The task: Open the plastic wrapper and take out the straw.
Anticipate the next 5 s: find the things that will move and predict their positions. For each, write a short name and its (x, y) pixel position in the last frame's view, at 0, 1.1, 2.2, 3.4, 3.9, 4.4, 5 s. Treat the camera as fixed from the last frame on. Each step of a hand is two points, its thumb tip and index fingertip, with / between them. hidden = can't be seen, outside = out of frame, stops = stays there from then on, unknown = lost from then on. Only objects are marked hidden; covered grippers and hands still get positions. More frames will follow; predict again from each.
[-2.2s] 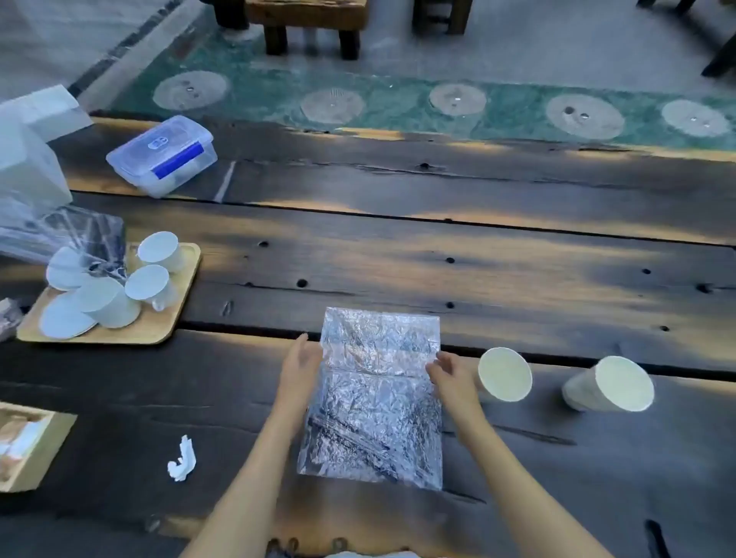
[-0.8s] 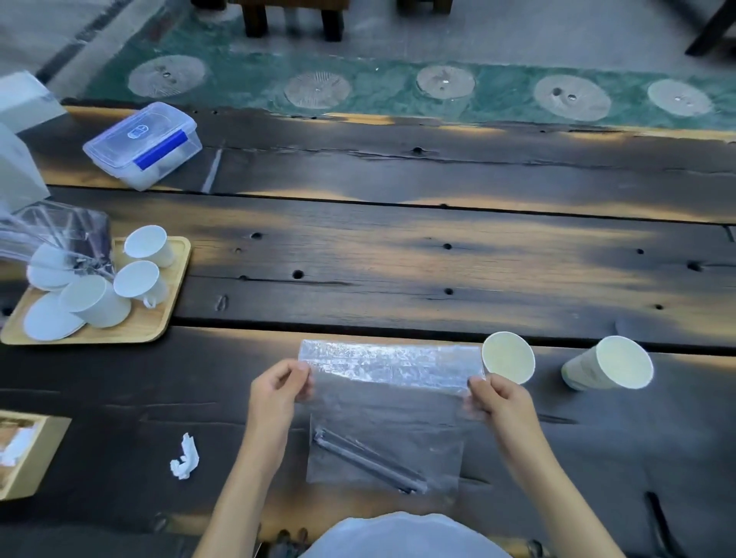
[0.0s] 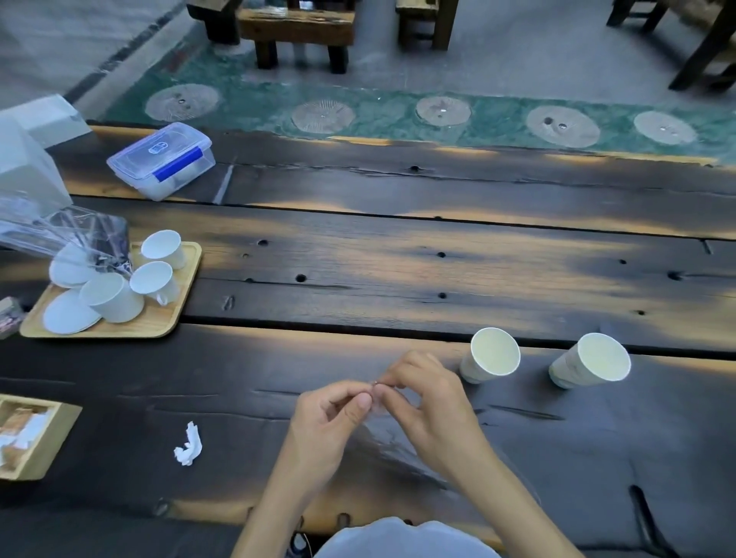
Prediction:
clear plastic wrapper: (383, 435) (400, 416) (415, 337) (408, 391) (405, 393) (417, 402) (471, 433)
bunch of black straws: hidden hidden hidden (313, 394) (314, 391) (324, 397) (354, 397)
bunch of transparent wrapped straws: hidden hidden hidden (319, 400) (319, 397) (330, 402) (360, 403)
left hand: (372, 391)/(385, 395) (323, 358)/(335, 367) (375, 382)/(393, 406) (326, 398)/(317, 359) (324, 398)/(317, 360) (337, 388)/(328, 359) (367, 399)/(363, 368)
right hand: (375, 385)/(378, 395) (472, 397)/(463, 403) (453, 363)/(462, 363) (540, 354)/(523, 344) (517, 366)/(520, 377) (522, 370)/(522, 380) (446, 427)/(419, 396)

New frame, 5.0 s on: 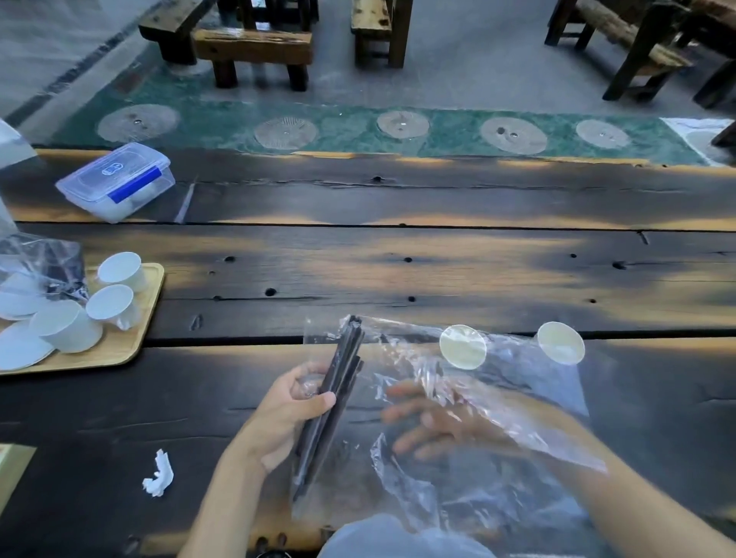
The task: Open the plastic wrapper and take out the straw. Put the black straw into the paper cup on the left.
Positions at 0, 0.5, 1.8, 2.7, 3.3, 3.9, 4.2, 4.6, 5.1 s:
clear plastic wrapper: (443, 426) (411, 446) (287, 410) (271, 398) stops
bunch of black straws: (328, 403) (345, 426) (459, 333) (392, 418) (390, 409) (390, 409) (390, 405) (387, 402) (379, 407)
bunch of transparent wrapped straws: (335, 408) (349, 429) (464, 330) (406, 420) (407, 411) stops
left hand: (339, 402)/(335, 374) (356, 389)/(357, 399) (227, 454)/(234, 447) (340, 463)/(347, 462) (368, 414)/(362, 417) (370, 408)/(369, 416) (391, 403)/(384, 407) (388, 404)/(385, 408) (384, 395)/(394, 396)
right hand: (416, 420)/(390, 394) (347, 393)/(346, 390) (472, 307)/(472, 312) (396, 395)/(395, 392) (424, 426)/(414, 418) (404, 404)/(410, 404) (408, 403)/(415, 406) (414, 407)/(418, 412) (394, 403)/(394, 408)

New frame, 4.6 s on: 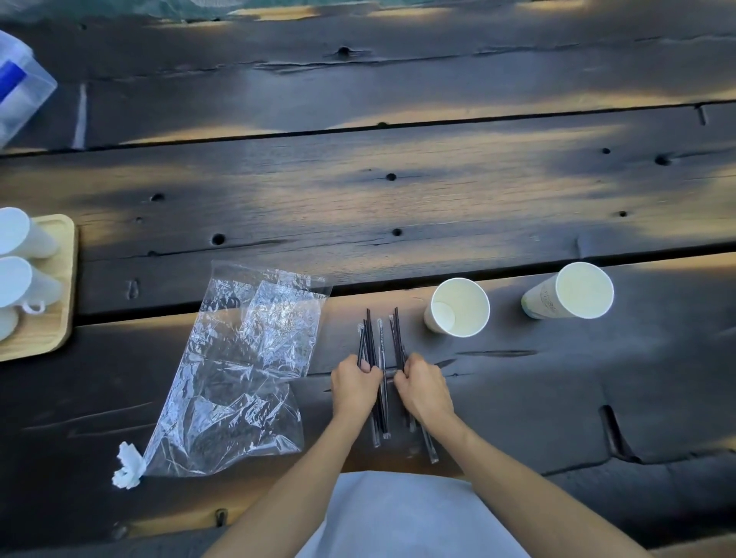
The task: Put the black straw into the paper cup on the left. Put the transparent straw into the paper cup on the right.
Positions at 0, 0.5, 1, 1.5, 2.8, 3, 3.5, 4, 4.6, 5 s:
bunch of black straws: (371, 366) (362, 377) (330, 386) (355, 375) (456, 337) (550, 295) (480, 297) (477, 306) stops
bunch of transparent wrapped straws: (389, 385) (389, 385) (389, 385) (389, 385) (389, 385) (389, 385) (389, 385) (389, 385) (382, 379) (387, 346)
left hand: (372, 371)/(369, 377) (366, 366)/(378, 367) (332, 368)/(342, 369) (358, 355)/(370, 357) (406, 364)/(416, 390) (354, 352)/(368, 365) (339, 362)/(353, 372) (345, 369)/(349, 365) (377, 370)/(388, 362) (348, 370)/(365, 386)
right hand: (402, 373)/(408, 376) (378, 377)/(377, 385) (382, 376)/(384, 369) (359, 377)/(371, 384) (462, 322)/(460, 321) (555, 285)/(557, 284) (482, 287)/(479, 279) (459, 377)/(446, 361) (380, 369)/(376, 369) (384, 342)/(380, 345)

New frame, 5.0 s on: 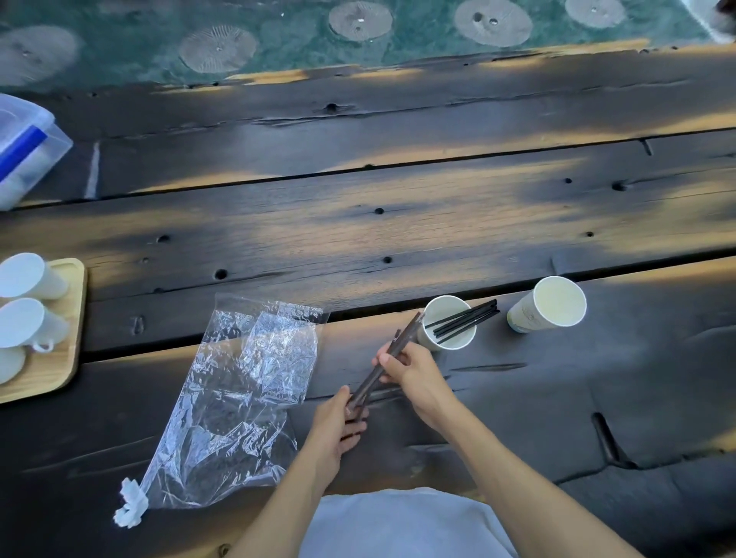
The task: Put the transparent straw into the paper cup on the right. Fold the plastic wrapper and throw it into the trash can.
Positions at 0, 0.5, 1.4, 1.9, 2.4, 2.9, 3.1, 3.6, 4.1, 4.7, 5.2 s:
clear plastic wrapper: (238, 403) (238, 403) (238, 403) (238, 403) (238, 403) (238, 403) (258, 404) (290, 415) (293, 387) (324, 368) (318, 368)
bunch of transparent wrapped straws: (384, 362) (450, 369) (632, 293) (568, 296) stops
left hand: (349, 390)/(365, 404) (410, 405)/(423, 419) (446, 424)/(431, 362) (439, 416)/(425, 365) (320, 471)/(323, 474) (285, 461)/(283, 455) (306, 460)/(308, 459) (335, 490)/(333, 494) (333, 487)/(335, 485) (290, 444)/(294, 442) (282, 466)/(282, 463)
right hand: (381, 358)/(378, 360) (449, 368)/(449, 359) (638, 289)/(639, 282) (617, 279)/(609, 273) (510, 399)/(500, 392) (327, 445)/(329, 439) (330, 452)/(331, 455) (360, 378)/(360, 389) (338, 387)/(348, 394) (373, 438)/(379, 438) (395, 434)/(400, 441)

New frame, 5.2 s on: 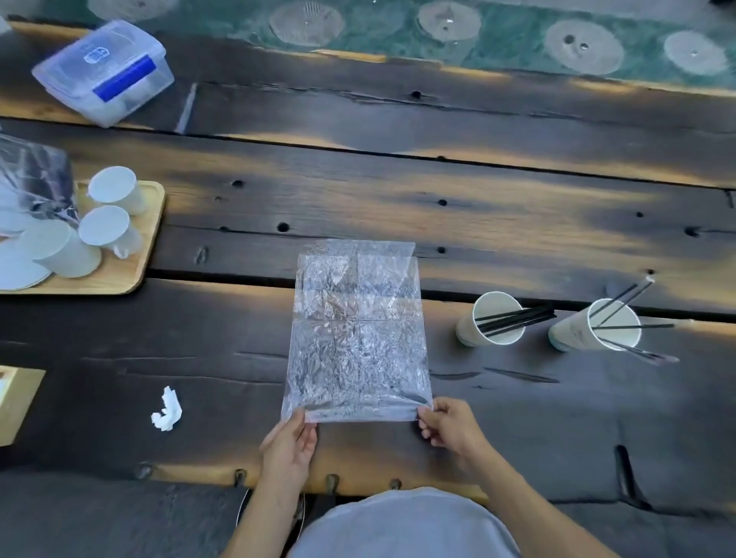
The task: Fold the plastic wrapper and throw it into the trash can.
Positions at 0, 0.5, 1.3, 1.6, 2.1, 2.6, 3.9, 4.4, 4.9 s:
clear plastic wrapper: (358, 334) (365, 354) (363, 346) (362, 348) (354, 378) (356, 380) (358, 375) (373, 375) (354, 381)
left hand: (308, 413)/(306, 412) (294, 415)/(269, 433) (307, 278)/(306, 268) (287, 279)/(291, 275) (263, 387)/(277, 384) (271, 420)/(283, 416) (357, 398)/(348, 340) (387, 396)/(372, 339) (291, 364)/(299, 351)
right hand: (420, 412)/(424, 419) (438, 381)/(435, 391) (430, 294)/(426, 283) (433, 295)/(426, 291) (437, 372)/(425, 373) (439, 400)/(432, 402) (409, 369)/(419, 368) (415, 358)/(418, 353) (352, 380)/(352, 365)

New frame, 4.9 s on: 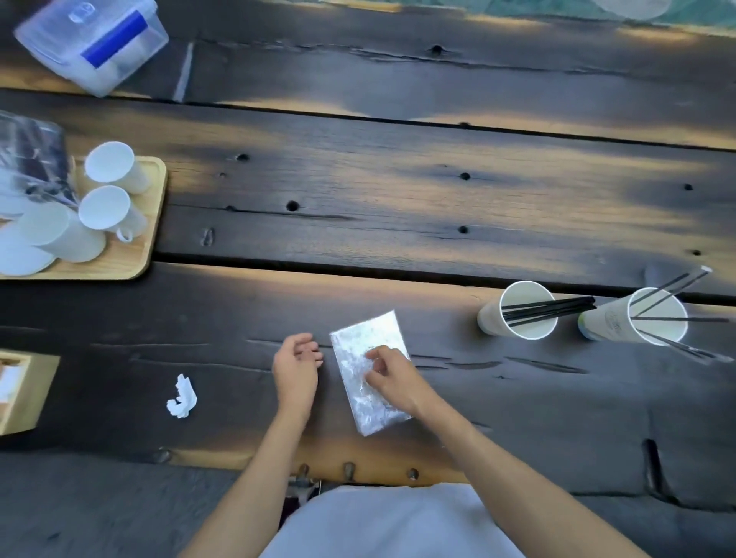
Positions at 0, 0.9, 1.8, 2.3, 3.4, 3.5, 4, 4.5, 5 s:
clear plastic wrapper: (370, 372) (390, 373) (396, 387) (383, 381) outside outside (283, 522) (268, 526) hidden
left hand: (305, 354)/(313, 340) (357, 342)/(349, 338) (373, 338)/(380, 336) (339, 346)/(334, 338) outside outside outside outside outside
right hand: (368, 371)/(367, 354) (431, 368)/(432, 366) (423, 361)/(420, 348) (421, 352)/(431, 354) (320, 543)/(320, 551) (311, 540)/(309, 548) (297, 496)/(299, 493) (291, 492)/(291, 494) outside/(185, 508)

